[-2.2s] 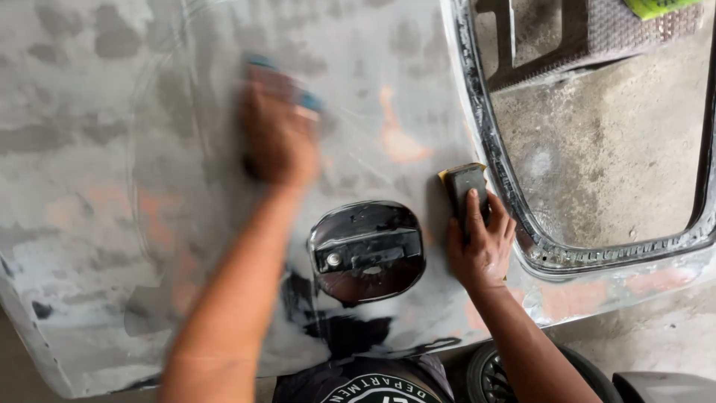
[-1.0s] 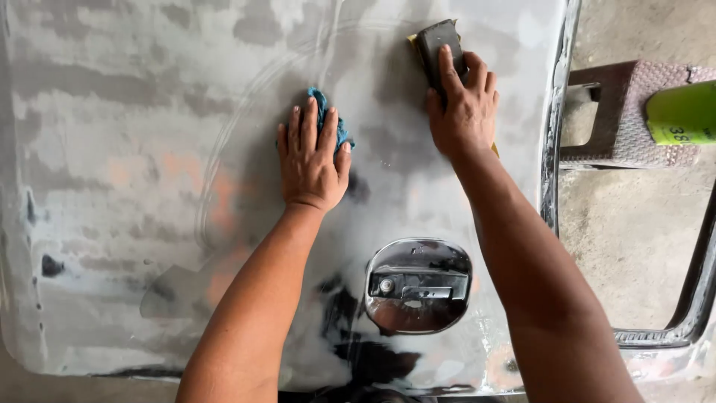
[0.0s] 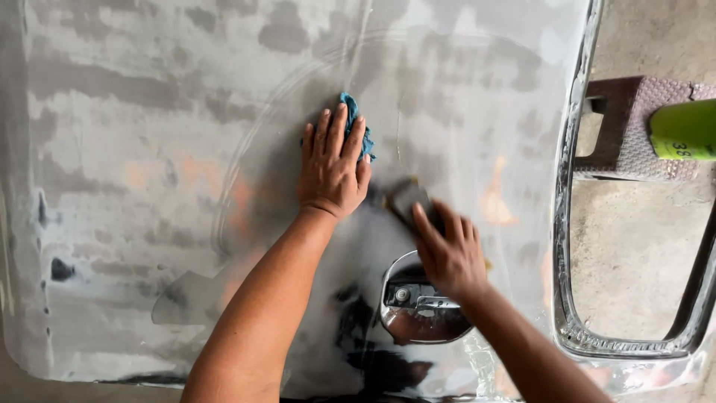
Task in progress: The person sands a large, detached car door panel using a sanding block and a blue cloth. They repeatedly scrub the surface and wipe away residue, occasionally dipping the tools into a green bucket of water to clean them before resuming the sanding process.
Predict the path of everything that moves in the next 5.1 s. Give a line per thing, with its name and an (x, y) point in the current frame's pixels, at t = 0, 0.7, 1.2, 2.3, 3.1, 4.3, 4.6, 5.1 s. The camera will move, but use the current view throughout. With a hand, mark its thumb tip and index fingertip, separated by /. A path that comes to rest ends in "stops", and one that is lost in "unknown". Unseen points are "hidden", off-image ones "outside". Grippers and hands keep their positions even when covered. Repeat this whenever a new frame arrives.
dark sanding block with yellow-backed sandpaper: (430, 222) (427, 214) (430, 69) (470, 199) (516, 148) (524, 264) (527, 194) (452, 222)
blue cloth: (355, 128) (352, 127) (349, 127) (344, 127) (345, 123) (346, 128) (343, 126) (339, 131)
left hand: (365, 159)/(360, 117) (360, 160)/(354, 115) (357, 161)/(352, 116) (352, 159)/(346, 117) (352, 153)/(345, 112) (354, 154)/(347, 112) (352, 152)/(345, 111) (349, 155)/(341, 115)
right hand: (420, 242)/(416, 209) (417, 233)/(412, 200) (412, 87)/(416, 35) (469, 214)/(451, 188) (496, 159)/(520, 121) (506, 278)/(530, 251) (516, 192)/(541, 164) (443, 241)/(439, 205)

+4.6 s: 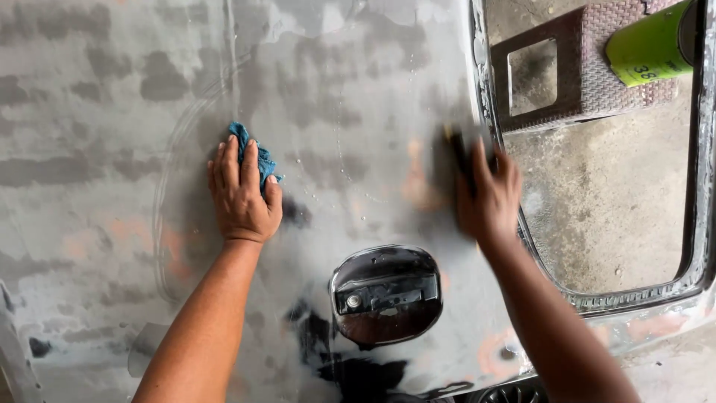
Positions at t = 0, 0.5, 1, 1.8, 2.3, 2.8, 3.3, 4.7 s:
dark sanding block with yellow-backed sandpaper: (474, 170) (392, 221) (330, 83) (290, 115) (430, 110) (483, 296) (516, 332) (440, 374)
blue cloth: (254, 156) (250, 162) (249, 160) (244, 159) (242, 157) (265, 108) (485, 268) (235, 382)
left hand: (271, 177)/(251, 140) (270, 180)/(249, 145) (264, 184)/(243, 148) (261, 185)/(240, 150) (258, 182)/(239, 146) (291, 125)/(262, 91) (479, 295)/(500, 268) outside/(245, 379)
right hand: (462, 171)/(481, 135) (390, 241)/(371, 207) (327, 107)/(309, 60) (294, 126)/(263, 87) (417, 129)/(421, 83) (470, 313)/(477, 284) (505, 350)/(516, 324) (419, 377)/(441, 357)

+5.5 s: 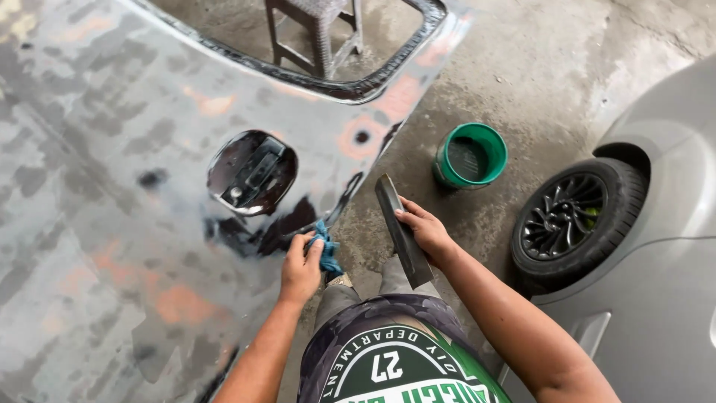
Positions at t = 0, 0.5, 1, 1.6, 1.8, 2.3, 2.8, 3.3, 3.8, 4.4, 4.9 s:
dark sanding block with yellow-backed sandpaper: (403, 231) (467, 221) (496, 195) (516, 161) (517, 162) (488, 171) (484, 154) (477, 156) (477, 162) (480, 167) (517, 151)
blue cloth: (324, 249) (373, 210) (463, 150) (516, 96) hidden hidden hidden (492, 130) (468, 136) (501, 122) (544, 106)
left hand: (319, 241)/(315, 240) (373, 195)/(370, 197) (471, 141)/(467, 142) (498, 125)/(492, 122) (483, 136)/(476, 132) (477, 151)/(474, 141) (457, 166)/(455, 168) (486, 150)/(486, 145) (472, 131)/(465, 134) (494, 139)/(493, 136) (548, 116)/(541, 92)
right hand: (398, 213)/(393, 198) (469, 201)/(462, 191) (506, 174)/(498, 170) (529, 147)/(518, 148) (530, 149)/(519, 150) (495, 161)/(491, 164) (491, 146)/(489, 149) (479, 151)/(474, 151) (480, 151)/(473, 150) (486, 162)/(479, 164) (533, 141)/(522, 140)

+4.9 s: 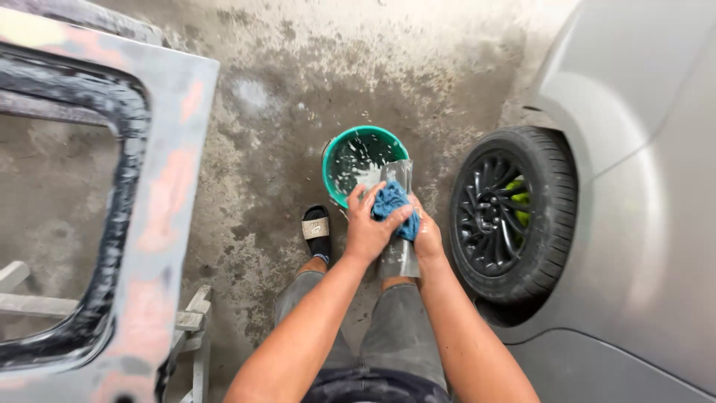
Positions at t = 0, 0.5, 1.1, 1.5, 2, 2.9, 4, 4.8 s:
dark sanding block with yellow-backed sandpaper: (398, 222) (409, 285) (410, 299) (422, 325) (392, 313) outside outside outside
blue cloth: (394, 208) (387, 261) (383, 289) (391, 299) (267, 393) outside outside outside
left hand: (407, 213)/(383, 184) (385, 255)/(379, 240) (404, 297)/(387, 294) (410, 308)/(395, 306) outside/(258, 389) outside outside outside
right hand: (415, 202)/(403, 193) (412, 261)/(406, 238) (416, 277)/(404, 256) (429, 312)/(417, 279) (388, 305)/(382, 272) outside outside outside

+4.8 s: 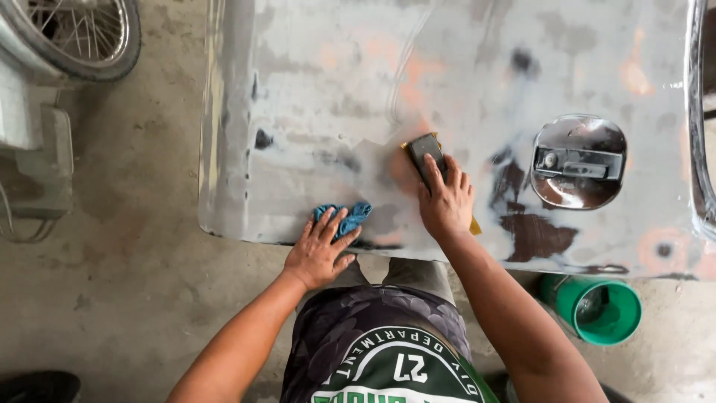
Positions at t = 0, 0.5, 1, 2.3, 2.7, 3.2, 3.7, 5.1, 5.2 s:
dark sanding block with yellow-backed sandpaper: (436, 174) (429, 176) (338, 178) (308, 183) (306, 193) (309, 185) (322, 164) (312, 187) (336, 187)
blue cloth: (342, 217) (393, 181) (399, 165) (417, 105) (417, 183) (460, 172) (441, 34) (383, 179) (458, 168)
left hand: (353, 255)/(359, 223) (397, 198)/(395, 162) (351, 198)/(334, 167) (320, 206)/(290, 182) (314, 214)/(287, 187) (318, 209)/(291, 182) (334, 184)/(306, 166) (317, 212)/(300, 180) (336, 216)/(331, 182)
right hand: (422, 188)/(427, 155) (416, 166)/(448, 140) (361, 193)/(359, 166) (427, 111)/(425, 101) (438, 163)/(430, 146) (470, 173)/(499, 141) (412, 49)/(436, 16) (391, 216)/(400, 182) (445, 202)/(470, 172)

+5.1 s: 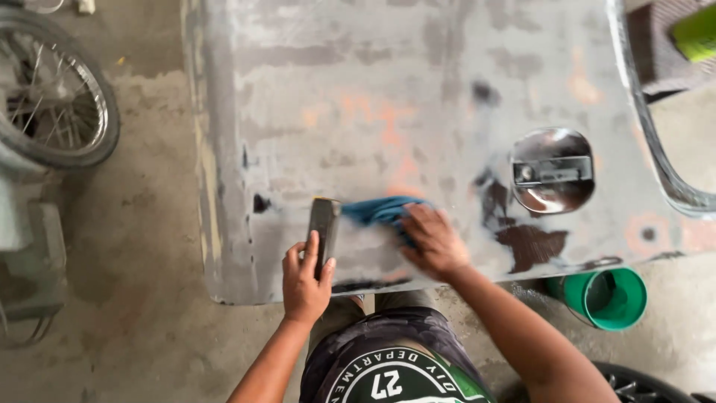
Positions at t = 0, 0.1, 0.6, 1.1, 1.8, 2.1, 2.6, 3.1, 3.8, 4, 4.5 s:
dark sanding block with yellow-backed sandpaper: (321, 237) (344, 234) (387, 224) (431, 36) (464, 3) (464, 136) (485, 60) outside outside (484, 112) outside
blue cloth: (386, 213) (457, 194) (486, 159) (537, 88) (580, 84) stops
left hand: (330, 260)/(308, 233) (348, 261)/(338, 230) (388, 246)/(395, 217) (436, 62)/(436, 29) (469, 27)/outside (461, 157)/(477, 129) (485, 83)/(500, 48) (477, 19)/outside (482, 18)/outside (485, 130)/(504, 102) (470, 17)/outside
right hand: (399, 248)/(402, 213) (449, 228)/(469, 195) (462, 193)/(485, 161) (503, 106)/(533, 83) (540, 103)/(575, 92) (537, 106)/(570, 90) (539, 99)/(571, 81) stops

